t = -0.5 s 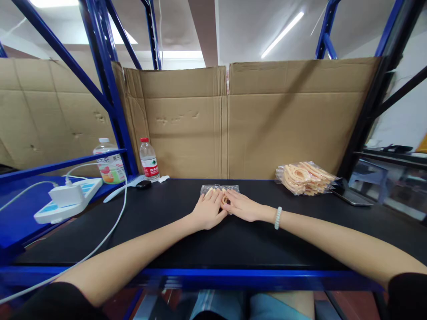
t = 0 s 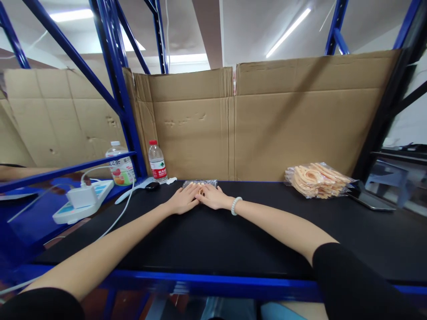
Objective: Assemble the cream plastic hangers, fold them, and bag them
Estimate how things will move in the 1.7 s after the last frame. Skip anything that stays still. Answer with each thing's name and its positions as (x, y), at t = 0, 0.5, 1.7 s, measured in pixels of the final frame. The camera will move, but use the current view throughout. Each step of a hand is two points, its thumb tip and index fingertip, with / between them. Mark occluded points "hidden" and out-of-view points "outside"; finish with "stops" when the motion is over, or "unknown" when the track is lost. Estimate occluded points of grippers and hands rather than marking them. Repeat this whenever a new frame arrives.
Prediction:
clear bag of folded cream hangers: (199, 188) (194, 184) (190, 185)
left hand: (200, 199)/(202, 187) (192, 189)/(195, 180) (209, 200)/(213, 194)
right hand: (195, 195)/(198, 185) (209, 175)/(208, 172) (236, 248)/(222, 249)

